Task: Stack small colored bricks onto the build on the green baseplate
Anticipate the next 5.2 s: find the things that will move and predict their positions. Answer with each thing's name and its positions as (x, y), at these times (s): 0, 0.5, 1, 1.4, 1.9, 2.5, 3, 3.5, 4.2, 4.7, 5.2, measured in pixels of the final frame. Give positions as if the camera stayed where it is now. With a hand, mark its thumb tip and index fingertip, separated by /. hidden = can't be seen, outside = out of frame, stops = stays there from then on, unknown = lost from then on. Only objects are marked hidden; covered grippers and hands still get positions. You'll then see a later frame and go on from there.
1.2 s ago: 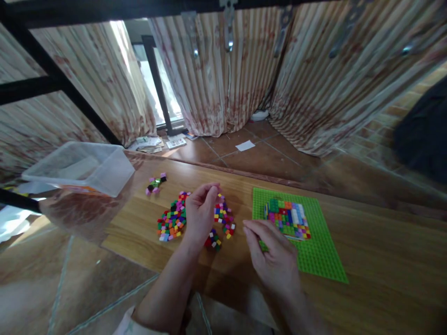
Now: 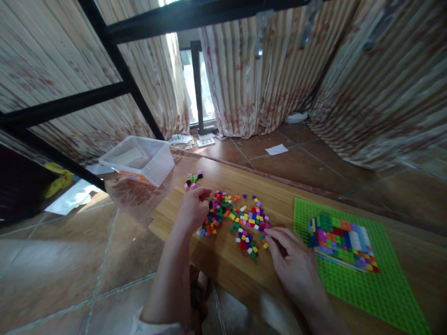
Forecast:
light blue brick: (201, 233) (201, 233) hidden hidden hidden hidden hidden (252, 223) (285, 236) (387, 235) (422, 235)
left hand: (208, 200)/(214, 194) (211, 208)/(217, 205) (195, 234)/(205, 231) (201, 232)/(209, 227) (212, 225)/(215, 221) (215, 225)/(217, 220) (216, 225)/(218, 224) (252, 225)/(252, 225) (285, 242)/(277, 240) (268, 223)/(264, 221) (262, 222)/(260, 221)
right hand: (269, 238)/(263, 233) (268, 238)/(263, 234) (269, 240)/(263, 234) (267, 239)/(262, 235) (267, 238)/(262, 233) (266, 237)/(261, 233) (267, 236)/(260, 233) (266, 236)/(261, 228) (278, 234)/(273, 232) (356, 232)/(345, 225) (390, 230)/(384, 228)

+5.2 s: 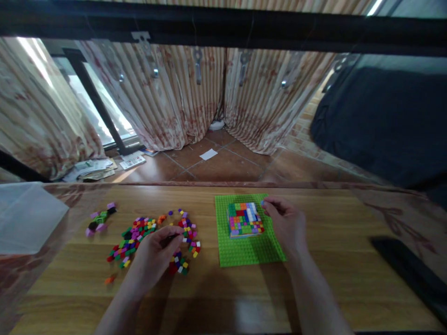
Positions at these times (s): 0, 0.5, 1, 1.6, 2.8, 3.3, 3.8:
light blue brick: (264, 203) (258, 203) (248, 194) (248, 194) (262, 196) (255, 194) (250, 197)
left hand: (185, 237)/(186, 237) (185, 238)/(185, 236) (185, 237)/(184, 234) (187, 233)/(188, 232) (179, 236)/(180, 234) (190, 229)/(188, 225) (231, 235)/(220, 212)
right hand: (264, 202)/(264, 201) (258, 204)/(254, 203) (256, 201)/(252, 203) (260, 188)/(257, 189) (254, 200)/(251, 203) (247, 200)/(245, 201) (246, 202)/(244, 205)

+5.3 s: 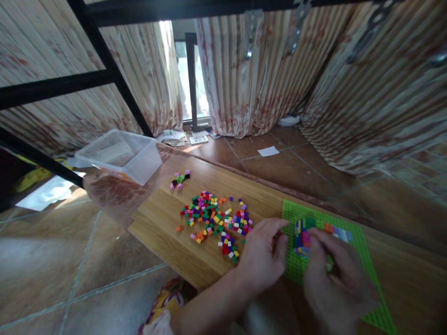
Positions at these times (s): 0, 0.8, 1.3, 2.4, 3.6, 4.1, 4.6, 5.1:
light purple brick: hidden hidden hidden (268, 224) (351, 238) stops
left hand: (284, 238)/(293, 226) (230, 204)/(231, 197) (246, 206)/(249, 195) (274, 222)/(265, 208) (310, 260)/(307, 231) stops
right hand: (313, 248)/(314, 229) (258, 233)/(255, 226) (255, 235)/(246, 225) (266, 232)/(268, 216) (361, 245)/(344, 230) (359, 242)/(346, 231) (354, 241)/(344, 237) (358, 241)/(345, 237)

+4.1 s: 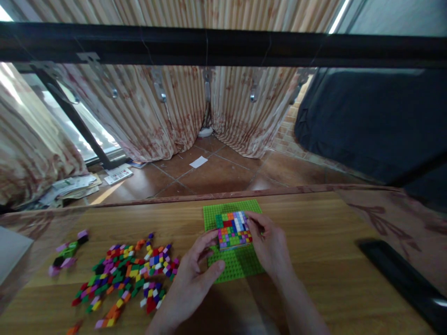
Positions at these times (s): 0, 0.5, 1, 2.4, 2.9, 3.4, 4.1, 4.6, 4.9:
white brick: hidden hidden hidden (176, 279) (176, 279) (179, 275) (210, 244) (252, 223) (250, 224)
left hand: (222, 261)/(220, 234) (223, 260)/(220, 233) (223, 261)/(220, 234) (151, 247)/(157, 238) (140, 246)/(143, 239) (150, 245)/(156, 239) (170, 243)/(173, 237) (180, 244)/(182, 238) (196, 253)/(201, 244)
right hand: (249, 220)/(243, 214) (247, 220)/(244, 219) (248, 219)/(245, 219) (197, 262)/(195, 254) (185, 274)/(180, 273) (184, 275)/(180, 277) (217, 244)/(208, 243) (254, 221)/(254, 219) (251, 221)/(251, 220)

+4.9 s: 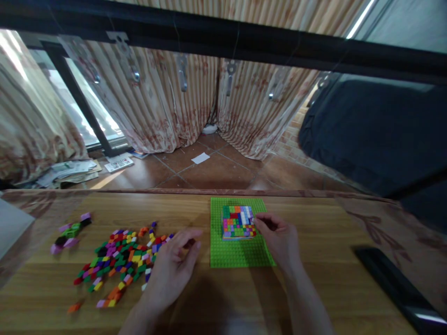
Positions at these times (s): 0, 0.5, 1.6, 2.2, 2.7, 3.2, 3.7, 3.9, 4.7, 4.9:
red brick: hidden hidden hidden hidden hidden (177, 263) (207, 238) (234, 219) (254, 215) (254, 216)
left hand: (199, 243)/(204, 235) (222, 264)/(229, 267) (220, 263)/(227, 270) (194, 256)/(208, 253) (154, 242)/(165, 238) (156, 241)/(168, 239) (165, 240)/(176, 238) (170, 241)/(183, 240) (201, 251)/(217, 251) (202, 251)/(218, 252)
right hand: (254, 218)/(253, 217) (250, 217)/(251, 216) (260, 212)/(259, 217) (208, 244)/(204, 247) (183, 260)/(174, 254) (181, 263)/(175, 261) (211, 241)/(205, 239) (236, 227)/(231, 220) (257, 219)/(254, 216) (255, 220)/(255, 215)

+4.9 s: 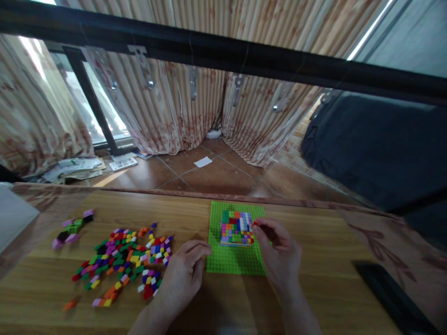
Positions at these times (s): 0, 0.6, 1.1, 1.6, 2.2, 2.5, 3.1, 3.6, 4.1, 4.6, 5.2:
red brick: (255, 223) (245, 229) (252, 225) (253, 224) (250, 225) (255, 226) (250, 227) (256, 223) (250, 226) (250, 225) (208, 246)
left hand: (201, 256)/(216, 257) (197, 257)/(216, 255) (197, 257)/(214, 256) (197, 258)/(214, 257) (197, 259)/(215, 256) (197, 259)/(215, 256) (198, 258)/(215, 256) (198, 259)/(215, 256) (198, 259)/(216, 256) (198, 259)/(216, 255) (207, 246)/(212, 255)
right hand: (256, 228)/(256, 223) (246, 233)/(251, 217) (256, 227)/(252, 226) (258, 227)/(252, 226) (254, 229)/(249, 221) (257, 228)/(255, 221) (253, 230)/(245, 222) (258, 227)/(254, 219) (254, 229)/(248, 224) (254, 227)/(247, 217) (213, 251)/(209, 236)

